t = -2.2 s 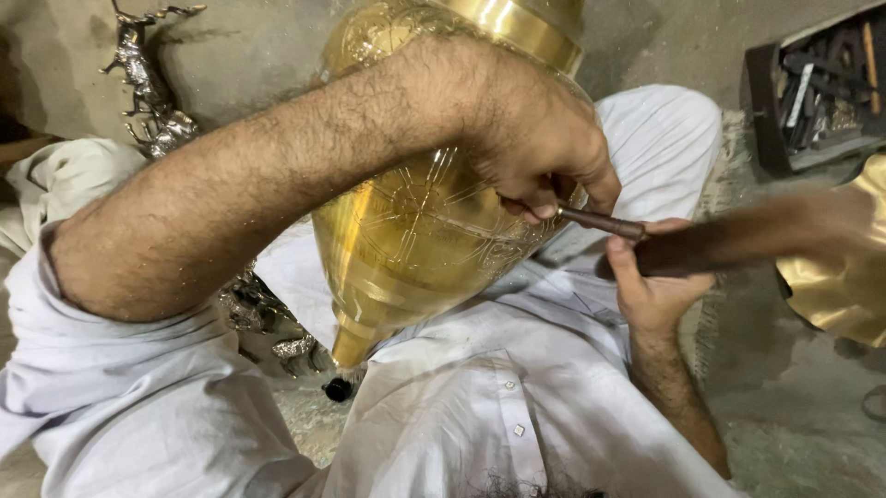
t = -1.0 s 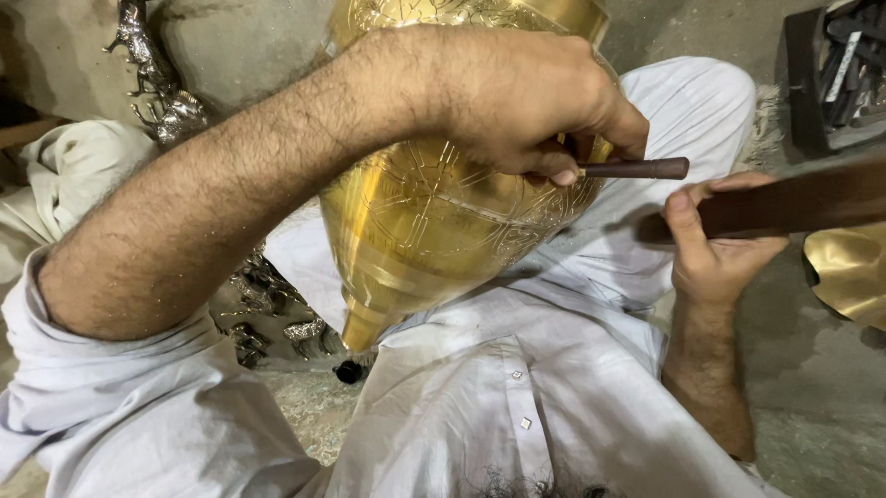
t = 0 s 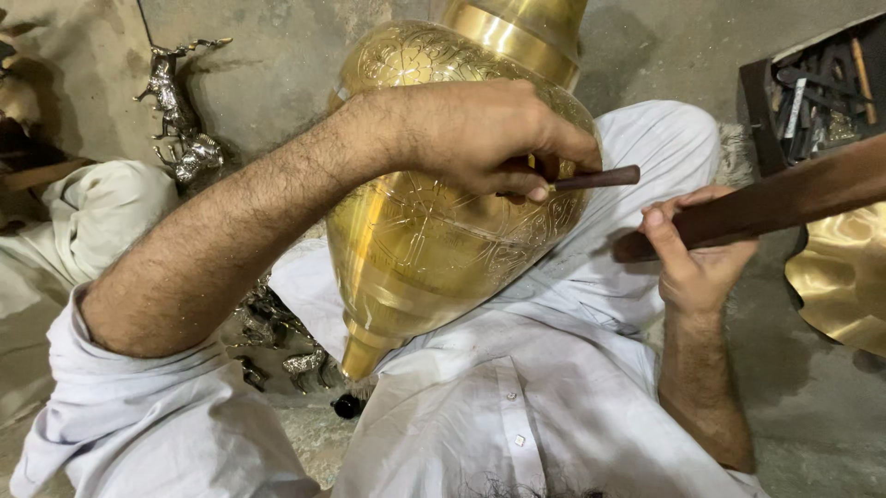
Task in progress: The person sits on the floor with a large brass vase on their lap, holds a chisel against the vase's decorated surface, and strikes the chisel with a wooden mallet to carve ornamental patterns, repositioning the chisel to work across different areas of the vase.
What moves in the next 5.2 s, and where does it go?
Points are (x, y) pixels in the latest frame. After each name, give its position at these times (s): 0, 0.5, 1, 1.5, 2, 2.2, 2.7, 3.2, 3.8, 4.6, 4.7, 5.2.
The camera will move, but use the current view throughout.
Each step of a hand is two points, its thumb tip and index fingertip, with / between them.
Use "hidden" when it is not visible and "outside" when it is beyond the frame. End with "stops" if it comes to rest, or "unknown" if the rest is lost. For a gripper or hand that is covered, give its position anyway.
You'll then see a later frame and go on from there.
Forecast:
small dark chisel: (592, 180) (588, 173) (583, 174) (586, 171) (584, 173) (580, 175) (580, 169) (571, 176) (567, 176) (557, 184) stops
flat wooden mallet stick: (761, 205) (776, 182) (783, 191) (731, 178) (786, 174) (703, 190) (694, 180) (765, 189) (704, 193) (703, 188) (815, 201) (811, 205)
left hand: (548, 205)/(591, 173) (548, 198)/(586, 167) (543, 200)/(581, 171) (540, 197)/(587, 168) (542, 200)/(586, 167) (535, 199)/(584, 169) (536, 198)/(574, 167) (529, 201)/(561, 173) (524, 202)/(553, 175) (520, 208)/(568, 178) stops
right hand: (658, 210)/(686, 201) (651, 201)/(679, 186) (662, 205)/(690, 192) (649, 195)/(674, 183) (661, 189)/(687, 183) (645, 193)/(677, 179) (638, 189)/(671, 164) (658, 191)/(686, 184) (632, 192)/(666, 174) (645, 185)/(675, 181) (671, 192)/(709, 181) (675, 206)/(708, 193)

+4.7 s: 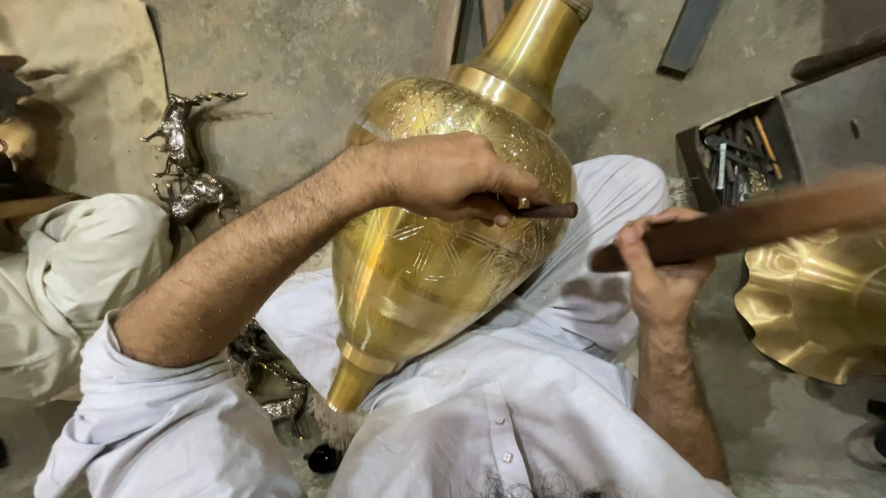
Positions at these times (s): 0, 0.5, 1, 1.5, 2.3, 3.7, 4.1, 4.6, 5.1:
small dark chisel: (543, 212) (539, 209) (546, 213) (545, 214) (536, 222) (455, 222) (463, 178) (476, 157) (236, 292)
flat wooden mallet stick: (748, 227) (745, 229) (673, 223) (714, 217) (654, 245) (517, 143) (546, 100) (569, 97) (646, 171)
left hand: (506, 229)/(546, 202) (510, 228)/(547, 204) (515, 234)/(540, 216) (508, 231)/(548, 211) (495, 234)/(535, 213) (463, 226)/(444, 204) (479, 213)/(464, 189) (483, 195)/(484, 169) (257, 282)/(235, 274)
right hand: (635, 224)/(664, 214) (640, 234)/(665, 224) (614, 222)/(643, 211) (622, 221)/(645, 215) (604, 240)/(635, 231) (630, 99)/(606, 79) (617, 104)/(611, 59) (611, 129)/(614, 85) (599, 170)/(610, 167)

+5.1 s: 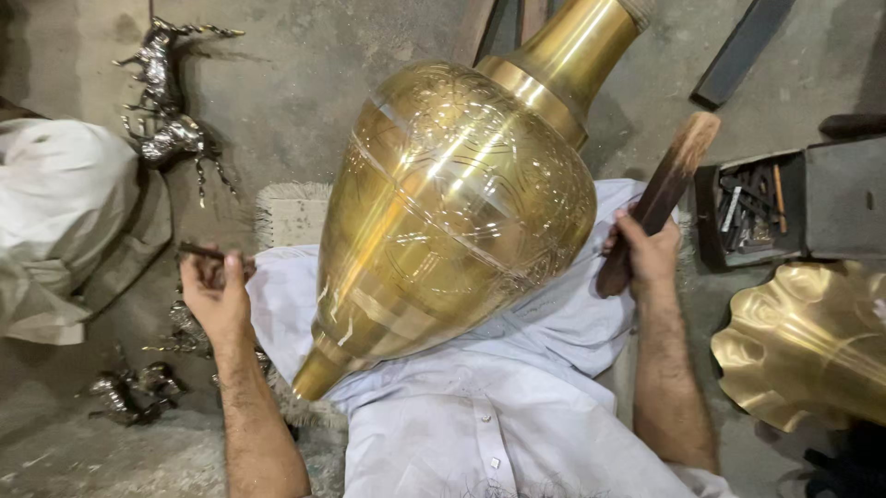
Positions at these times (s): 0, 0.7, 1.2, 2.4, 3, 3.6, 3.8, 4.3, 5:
large engraved brass vase: (450, 208) (480, 219) (482, 209) (469, 189) (477, 183) (464, 200) (464, 200) (464, 199) (454, 214)
small dark chisel: (205, 253) (262, 236) (253, 260) (256, 238) (321, 267) (556, 438) (529, 429) (381, 281) (459, 202)
flat wooden mallet stick: (659, 201) (647, 158) (648, 158) (640, 184) (626, 246) (579, 309) (593, 300) (612, 296) (666, 211)
left hand: (231, 246)/(207, 233) (268, 232)/(256, 227) (256, 249)/(267, 248) (271, 234)/(267, 225) (338, 280)/(332, 261) (528, 440)/(545, 424) (498, 420)/(520, 411) (391, 294)/(382, 270) (475, 233)/(459, 190)
right hand: (612, 191)/(623, 189) (601, 176)/(621, 163) (606, 176)/(629, 170) (581, 177)/(604, 158) (590, 253)/(630, 227) (540, 401)/(521, 348) (548, 380)/(565, 365) (591, 300)/(633, 257) (656, 306)/(697, 237)

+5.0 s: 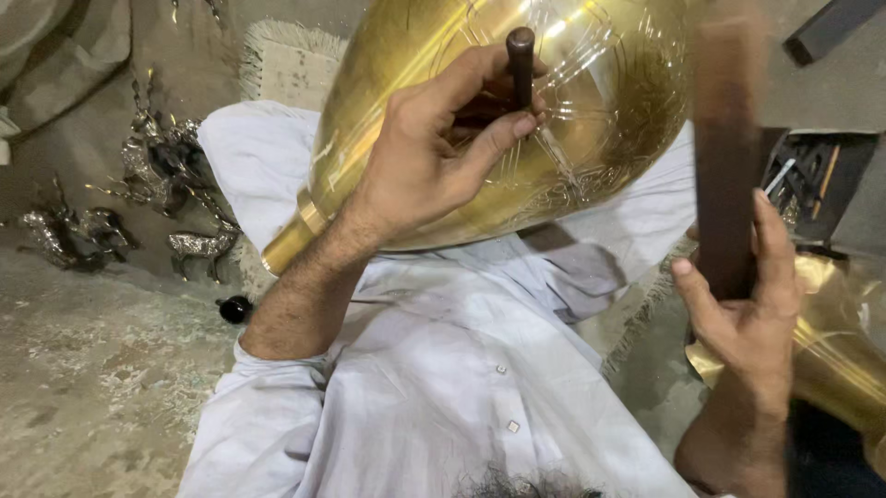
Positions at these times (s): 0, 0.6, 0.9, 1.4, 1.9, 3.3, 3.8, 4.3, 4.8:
large engraved brass vase: (491, 104) (501, 108) (500, 104) (495, 100) (493, 107) (485, 100) (485, 97) (477, 101) (475, 72)
small dark chisel: (521, 76) (551, 71) (565, 79) (589, 77) (612, 90) (594, 100) (541, 98) (514, 144) hidden
flat wooden mallet stick: (728, 159) (860, 67) (748, 94) (793, 84) (849, 116) (779, 99) (813, 72) (537, 109) (463, 158)
left hand: (527, 122)/(527, 59) (535, 119)/(543, 34) (542, 117)/(550, 61) (551, 121)/(580, 57) (576, 130)/(607, 69) (570, 146)/(592, 83) (540, 143)/(530, 98) (521, 150)/(509, 121) (506, 176)/(484, 149)
right hand: (673, 260)/(753, 195) (761, 204)/(811, 130) (781, 192)/(815, 133) (797, 188)/(833, 109) (785, 204)/(862, 107) (792, 208)/(848, 110) (799, 165)/(839, 53) (580, 72)/(601, 64) (574, 167)/(557, 93)

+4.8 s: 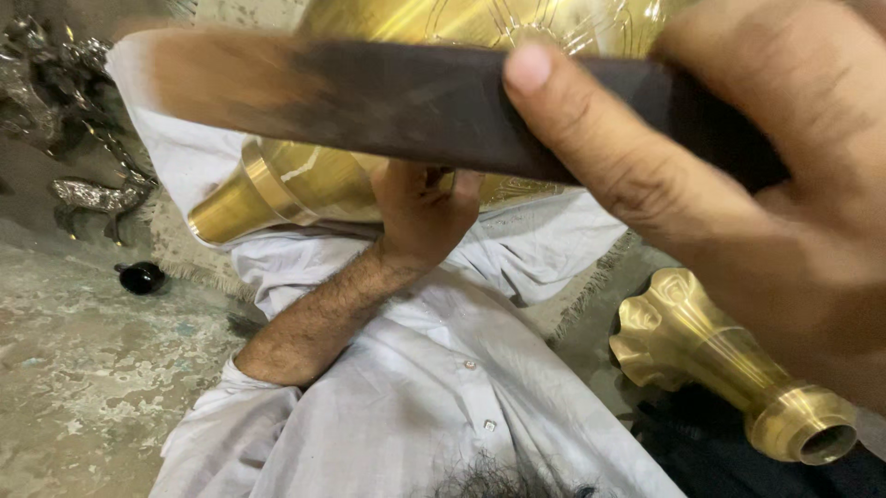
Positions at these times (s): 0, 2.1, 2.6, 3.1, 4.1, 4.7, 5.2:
large engraved brass vase: (450, 39) (450, 86) (469, 79) (452, 89) (490, 71) (491, 62) (484, 61)
small dark chisel: hidden (526, 105) (503, 118) (508, 117) (576, 141) (562, 171) (565, 175)
flat wooden mallet stick: (464, 111) hidden hidden (617, 114) (687, 218) (651, 222) (629, 196)
left hand: (476, 152)/(457, 120) (516, 147)/(511, 114) (504, 148)/(505, 106) (503, 144)/(498, 120) (523, 154)/(577, 126) (522, 152)/(580, 169) (531, 170)/(564, 164)

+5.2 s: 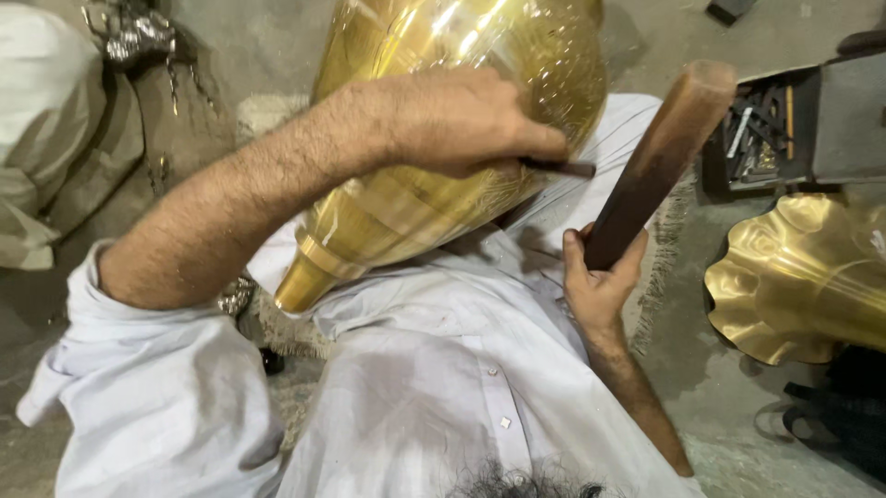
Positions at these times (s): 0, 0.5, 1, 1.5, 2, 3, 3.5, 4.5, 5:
large engraved brass vase: (454, 104) (455, 122) (448, 124) (437, 132) (440, 131) (446, 134) (436, 110) (440, 117) (445, 125)
small dark chisel: (561, 167) (560, 190) (567, 164) (523, 125) (490, 151) (443, 188) (441, 182) (436, 168) hidden
flat wooden mallet stick: (656, 166) (735, 229) (748, 207) (715, 137) (623, 103) (530, 67) (417, 154) (619, 91) (473, 240)
left hand: (527, 174)/(557, 158) (522, 192)/(558, 186) (524, 155)/(559, 146) (493, 159)/(514, 118) (480, 166)/(467, 136) (473, 184)/(441, 175) (468, 195)/(444, 168) (466, 173)/(439, 147) (468, 204)/(447, 179)
right hand: (568, 236)/(606, 215) (579, 233)/(600, 237) (626, 221)/(663, 204) (735, 177)/(767, 153) (754, 122)/(761, 84) (677, 30)/(605, 4) (557, 69)/(524, 57) (655, 149)/(684, 96) (650, 126)/(624, 67)

